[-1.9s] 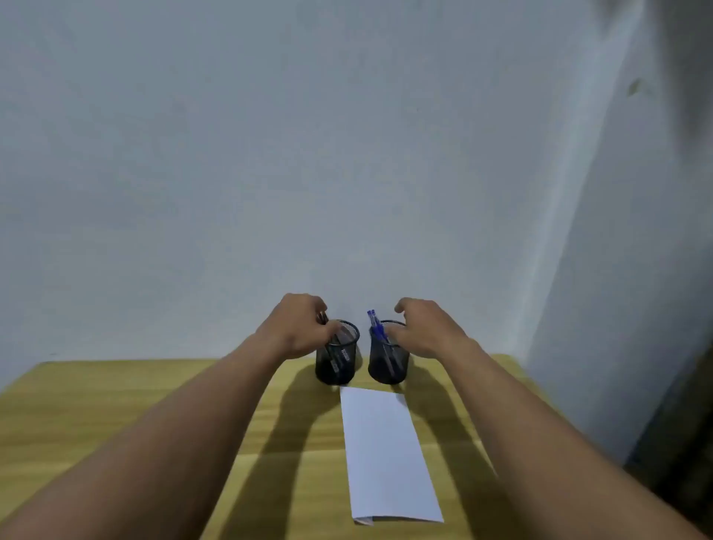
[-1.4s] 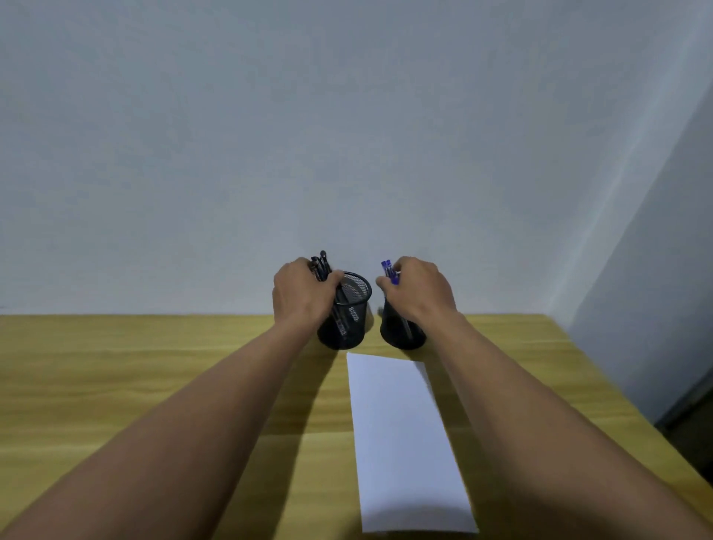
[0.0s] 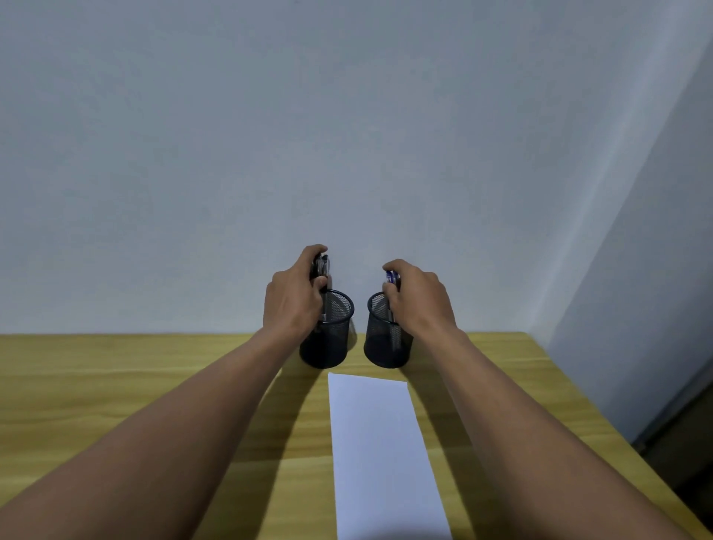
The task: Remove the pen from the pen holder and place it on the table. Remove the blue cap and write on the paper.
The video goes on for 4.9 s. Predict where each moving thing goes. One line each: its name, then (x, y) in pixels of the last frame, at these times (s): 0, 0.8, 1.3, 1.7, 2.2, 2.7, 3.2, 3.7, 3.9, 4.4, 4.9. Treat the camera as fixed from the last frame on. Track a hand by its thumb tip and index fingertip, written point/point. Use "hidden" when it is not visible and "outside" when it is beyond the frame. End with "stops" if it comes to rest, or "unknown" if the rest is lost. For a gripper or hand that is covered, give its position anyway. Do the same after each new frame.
bunch of black pens: (323, 292) (278, 253) (193, 388) (172, 443) (160, 447) (150, 444) stops
blue pen: (392, 295) (377, 283) (230, 464) (185, 524) outside outside (203, 472) (379, 417) (386, 404) (372, 343) (372, 339)
blue pen: (396, 293) (370, 279) (237, 453) (189, 507) (166, 522) stops
clear blue pen cap: hidden hidden hidden hidden hidden hidden hidden (294, 454) (297, 426) (306, 353) (314, 348)
left hand: (314, 277)/(325, 249) (251, 230)/(233, 207) (155, 376)/(128, 362) (135, 429)/(107, 429) (87, 468)/(73, 476) outside (119, 476)/(127, 432) (292, 457)/(300, 433) (301, 441)/(313, 409) (309, 358)/(318, 340) (314, 344)/(321, 340)
right hand: (392, 280)/(385, 266) (401, 240)/(403, 222) (271, 418)/(280, 401) (220, 479)/(241, 476) (208, 511)/(223, 478) outside/(193, 534) (226, 511)/(233, 501) (338, 420)/(331, 424) (349, 389)/(339, 409) (350, 335)/(341, 346) (350, 333)/(343, 343)

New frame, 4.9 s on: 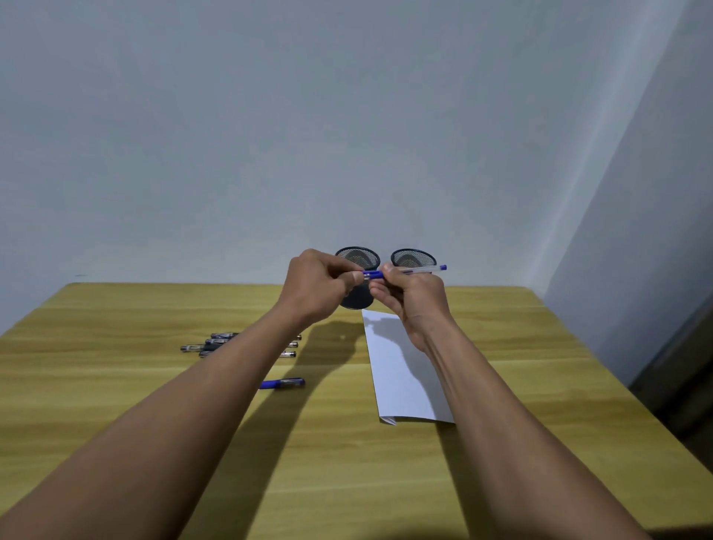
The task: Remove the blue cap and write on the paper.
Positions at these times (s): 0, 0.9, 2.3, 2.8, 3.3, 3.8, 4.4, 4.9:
blue pen: (399, 271) (413, 308) (403, 310) (404, 310) (408, 310) (412, 308) (430, 290) (431, 283)
clear blue pen cap: (358, 275) (349, 307) (359, 314) (359, 314) (359, 314) (359, 314) (363, 314) (376, 289)
left hand: (357, 273)/(361, 271) (341, 308)/(345, 303) (382, 352)/(363, 325) (383, 352)/(363, 325) (382, 352)/(362, 326) (382, 352)/(363, 325) (358, 315)/(355, 310) (365, 294)/(368, 290)
right hand: (382, 267)/(378, 274) (399, 302)/(391, 307) (381, 319)/(388, 321) (384, 319)/(389, 324) (389, 318)/(394, 324) (394, 318)/(395, 324) (409, 291)/(407, 298) (405, 284)/(405, 285)

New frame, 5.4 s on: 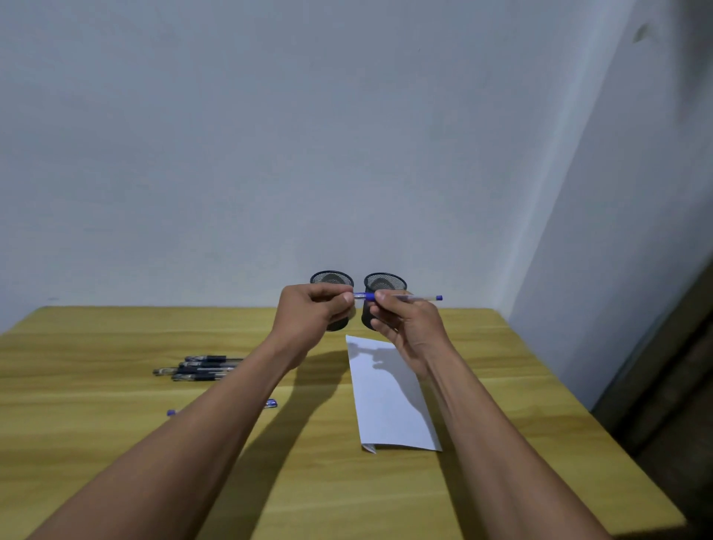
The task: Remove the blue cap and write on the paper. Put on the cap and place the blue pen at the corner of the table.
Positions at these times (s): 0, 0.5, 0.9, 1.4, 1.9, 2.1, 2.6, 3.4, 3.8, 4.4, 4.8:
blue pen: (394, 297) (382, 295) (432, 312) (514, 354) (515, 358) (511, 350) stops
blue pen: (267, 403) (267, 403) (267, 403) (267, 403) (267, 403) (267, 403) (267, 403) (228, 395) (320, 314) (357, 313) (373, 307)
clear blue pen cap: (356, 296) (344, 299) (400, 297) (491, 329) stops
clear blue pen cap: (271, 403) (271, 403) hidden hidden hidden hidden hidden hidden (292, 340) (320, 315) (332, 309)
left hand: (349, 299)/(350, 293) (339, 302)/(341, 297) (402, 293)/(395, 288) (489, 357)/(469, 333) (492, 361)/(472, 346) (486, 353)/(468, 325) (337, 361)/(334, 338) (203, 385)/(217, 374) (286, 342)/(294, 334) (319, 317)/(324, 308) (318, 311)/(322, 307)
right hand: (374, 295)/(374, 296) (384, 293)/(386, 292) (445, 317)/(442, 319) (523, 349)/(517, 353) (519, 352)/(526, 349) (520, 347)/(528, 340) (379, 337)/(379, 322) (252, 390)/(251, 393) (311, 329)/(311, 325) (339, 311)/(335, 314) (359, 306)/(358, 309)

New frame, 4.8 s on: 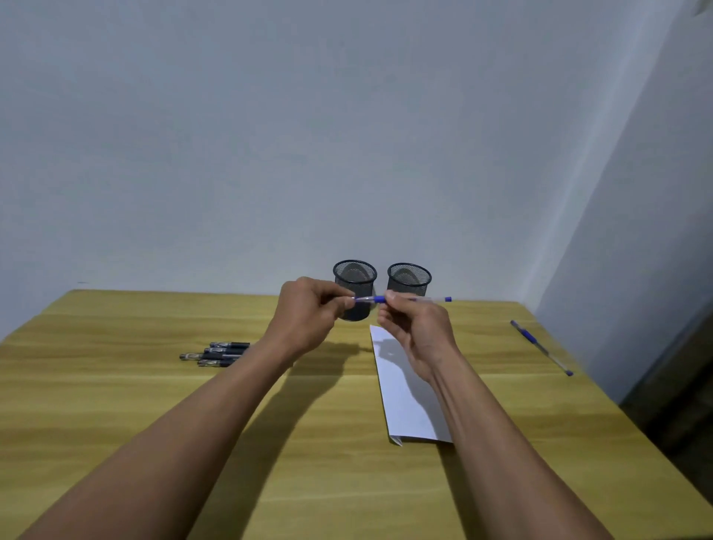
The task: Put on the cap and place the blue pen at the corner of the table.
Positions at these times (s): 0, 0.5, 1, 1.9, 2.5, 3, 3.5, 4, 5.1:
blue pen: (405, 298) (418, 321) (416, 332) (408, 331) (414, 332) (416, 334) (428, 312) (436, 312) (465, 301)
clear blue pen cap: (360, 299) (354, 322) (368, 325) (364, 326) (364, 326) (364, 326) (366, 326) (369, 315) (417, 294)
left hand: (345, 301)/(348, 297) (344, 320)/(350, 318) (359, 333)/(362, 334) (383, 371)/(371, 349) (382, 370)/(371, 349) (382, 371)/(371, 350) (357, 324)/(357, 316) (355, 317)/(361, 315) (408, 297)/(412, 290)
right hand: (387, 297)/(385, 300) (398, 321)/(391, 322) (393, 336)/(388, 340) (386, 337)/(390, 343) (391, 340)/(395, 347) (394, 343)/(399, 347) (404, 317)/(405, 322) (411, 312)/(410, 314) (462, 300)/(461, 300)

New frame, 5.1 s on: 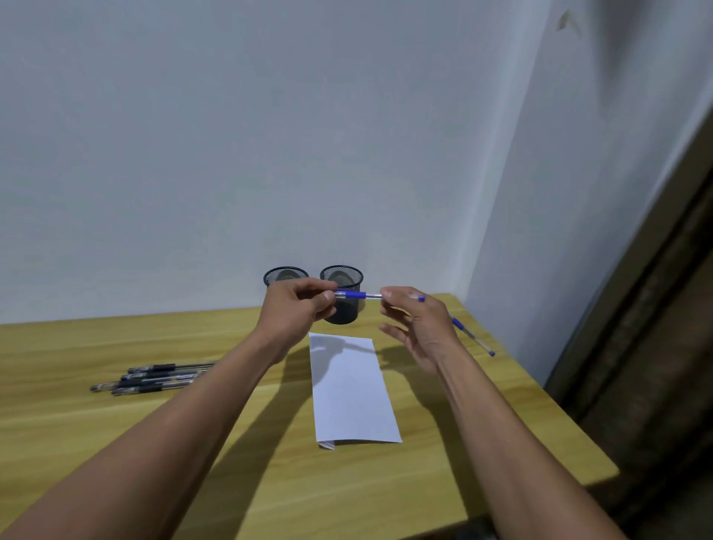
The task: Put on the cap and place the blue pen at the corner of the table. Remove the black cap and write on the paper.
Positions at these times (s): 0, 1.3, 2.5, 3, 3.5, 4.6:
blue pen: (377, 296) (475, 348) stops
black pen: hidden hidden (165, 393) (164, 380) (264, 330) (327, 315)
clear blue pen cap: (339, 294) (455, 324) hidden hidden hidden hidden
clear black pen cap: hidden hidden hidden (119, 387) (213, 338) (287, 321)
left hand: (330, 298)/(335, 290) (446, 349)/(430, 334) (114, 402)/(127, 387) (112, 394)/(120, 387) (210, 342)/(215, 332) (286, 321)/(288, 314)
right hand: (381, 296)/(379, 295) (476, 342)/(482, 335) (209, 384)/(210, 392) (213, 367)/(205, 369) (236, 334)/(235, 334) (307, 314)/(307, 320)

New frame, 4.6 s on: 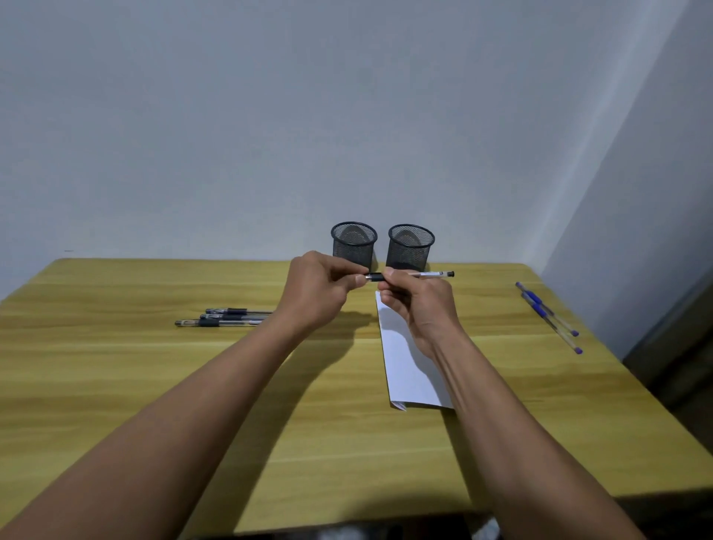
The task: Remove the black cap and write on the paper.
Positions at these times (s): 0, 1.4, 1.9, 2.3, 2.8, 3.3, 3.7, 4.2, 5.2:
black pen: (405, 275) (414, 299) (418, 302) (414, 309) (416, 310) (422, 307) (424, 303) (443, 276) (455, 260)
clear black pen cap: (362, 277) (366, 295) (364, 296) (364, 296) (364, 296) (364, 296) (364, 296) (367, 296) (410, 261)
left hand: (362, 277)/(364, 271) (359, 294)/(359, 284) (388, 349)/(375, 320) (387, 349)/(372, 317) (387, 349)/(373, 317) (388, 349)/(372, 317) (385, 346)/(372, 317) (359, 293)/(358, 294) (402, 265)/(405, 259)
right hand: (384, 272)/(384, 278) (398, 297)/(392, 300) (394, 306)/(395, 315) (387, 314)/(389, 321) (391, 316)/(394, 322) (401, 312)/(404, 324) (402, 308)/(402, 316) (420, 276)/(417, 282) (432, 257)/(433, 260)

